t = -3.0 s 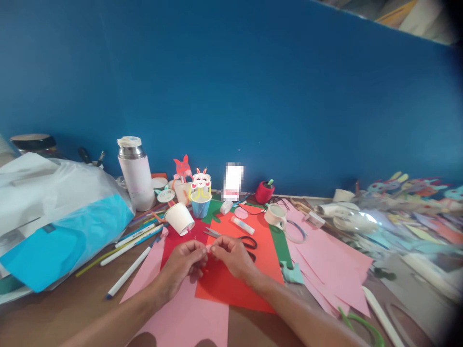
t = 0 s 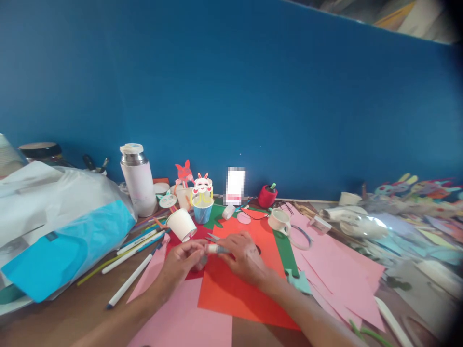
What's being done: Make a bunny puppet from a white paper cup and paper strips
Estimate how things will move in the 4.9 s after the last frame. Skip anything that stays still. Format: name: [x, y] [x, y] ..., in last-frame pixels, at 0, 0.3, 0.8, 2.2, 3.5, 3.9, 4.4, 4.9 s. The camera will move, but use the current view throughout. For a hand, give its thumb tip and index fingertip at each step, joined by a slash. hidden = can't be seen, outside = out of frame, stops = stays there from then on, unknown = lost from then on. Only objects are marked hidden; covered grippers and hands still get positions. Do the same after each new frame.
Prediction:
white glue stick: [217, 249] [217, 257] [215, 258] [221, 242] [204, 249] stops
clear glue stick cap: [211, 249] [210, 257] [210, 257] [224, 252] stops
left hand: [206, 250]/[205, 257] [210, 261]/[207, 266] [211, 260]/[209, 268] [205, 252]/[205, 257] [207, 255]/[206, 264] [203, 249]/[203, 254] [204, 251]/[206, 256] [205, 252]/[206, 257]
right hand: [222, 252]/[218, 246] [217, 261]/[212, 252] [215, 263]/[215, 256] [227, 248]/[223, 237] [213, 261]/[220, 269] [213, 259]/[220, 260] [215, 259]/[221, 265] [215, 259]/[222, 268]

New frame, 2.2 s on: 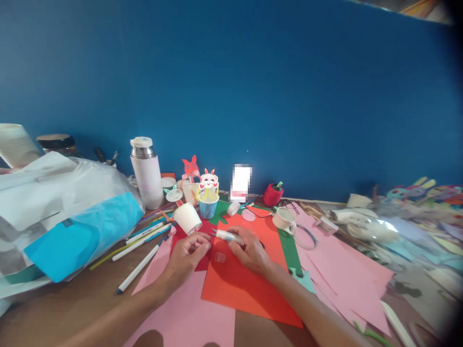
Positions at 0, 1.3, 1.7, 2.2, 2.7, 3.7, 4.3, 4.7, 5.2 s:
white glue stick: [226, 236] [210, 243] [209, 239] [211, 240] [211, 241] [211, 243] [239, 232] [229, 242] [226, 246]
left hand: [211, 245]/[210, 250] [213, 249]/[211, 257] [209, 242]/[209, 247] [210, 244]/[211, 249] [211, 245]/[212, 250] [211, 244]/[212, 249] [214, 245]/[215, 249] [210, 247]/[217, 244] [210, 256]/[220, 245]
right hand: [232, 242]/[228, 232] [218, 254]/[225, 262] [218, 253]/[224, 254] [220, 252]/[225, 258] [220, 252]/[226, 262] [218, 256]/[220, 245] [245, 231]/[242, 230] [232, 247]/[229, 239] [228, 254]/[222, 241]

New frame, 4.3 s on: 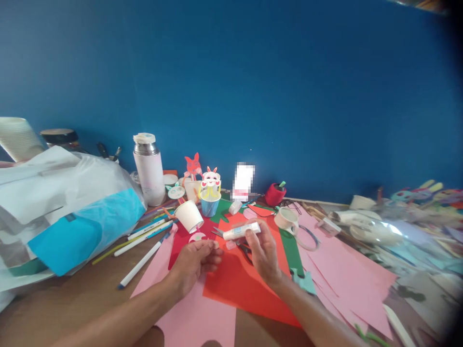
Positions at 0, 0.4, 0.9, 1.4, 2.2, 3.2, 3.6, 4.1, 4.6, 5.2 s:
white glue stick: [242, 230] [231, 240] [228, 245] [228, 243] [235, 235] [228, 245] [228, 240] [234, 230] [232, 232] [229, 234]
left hand: [215, 243]/[217, 247] [212, 245]/[218, 242] [212, 254]/[221, 243] [213, 252]/[222, 241] [213, 242]/[216, 246] [212, 252]/[220, 243] [215, 248]/[220, 242] [214, 246]/[217, 244] [210, 248]/[215, 243] [212, 241]/[215, 243]
right hand: [248, 230]/[244, 229] [234, 245]/[231, 237] [230, 252]/[224, 240] [231, 249]/[227, 241] [238, 236]/[237, 234] [230, 253]/[224, 240] [232, 244]/[228, 237] [241, 228]/[239, 229] [241, 229]/[236, 231] [237, 231]/[236, 233]

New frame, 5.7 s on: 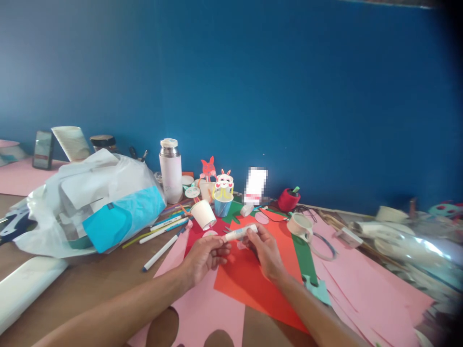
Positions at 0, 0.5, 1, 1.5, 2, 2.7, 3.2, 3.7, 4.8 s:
white glue stick: [241, 233] [237, 226] [235, 236] [255, 219] [238, 229] [224, 227] stops
tiny pink paper piece: [221, 240] [221, 233] [221, 229] [220, 230] [230, 241] hidden hidden hidden hidden
left hand: [224, 241]/[226, 241] [222, 235]/[223, 233] [220, 232]/[223, 232] [219, 232]/[222, 231] [229, 242]/[230, 243] [226, 238]/[228, 240] [227, 237]/[232, 239] [226, 235]/[232, 237] [226, 233]/[230, 234]
right hand: [249, 230]/[247, 233] [244, 235]/[245, 234] [233, 247]/[230, 237] [252, 226]/[252, 220] [237, 237]/[235, 229] [238, 236]/[232, 238] [231, 242]/[231, 250] [233, 237]/[230, 251] [231, 239]/[231, 247]

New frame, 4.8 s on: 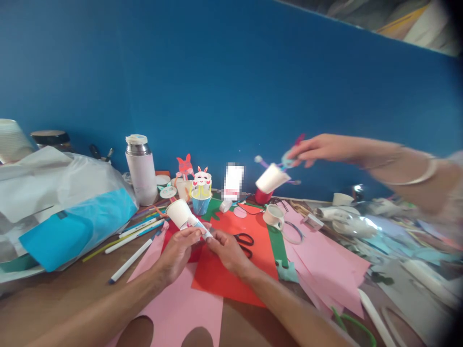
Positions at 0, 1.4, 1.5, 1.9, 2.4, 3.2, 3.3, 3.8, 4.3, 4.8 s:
right hand: [207, 237]/[208, 245] [206, 242]/[209, 247] [207, 242]/[208, 249] [206, 239]/[205, 252] [205, 245]/[208, 250] [214, 235]/[212, 244] [227, 222]/[222, 226] [243, 211]/[242, 201] stops

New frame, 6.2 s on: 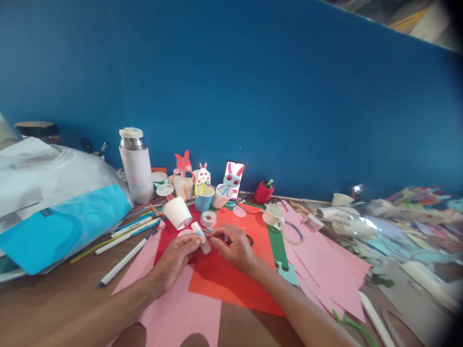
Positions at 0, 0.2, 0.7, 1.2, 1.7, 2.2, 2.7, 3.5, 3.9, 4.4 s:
right hand: [213, 239]/[211, 239] [216, 236]/[212, 236] [216, 236]/[211, 238] [242, 206]/[241, 201] [241, 198]/[240, 198] [244, 194]/[242, 195] [243, 196]/[241, 193] [228, 211]/[224, 209] [232, 203]/[231, 201] [244, 199]/[244, 197]

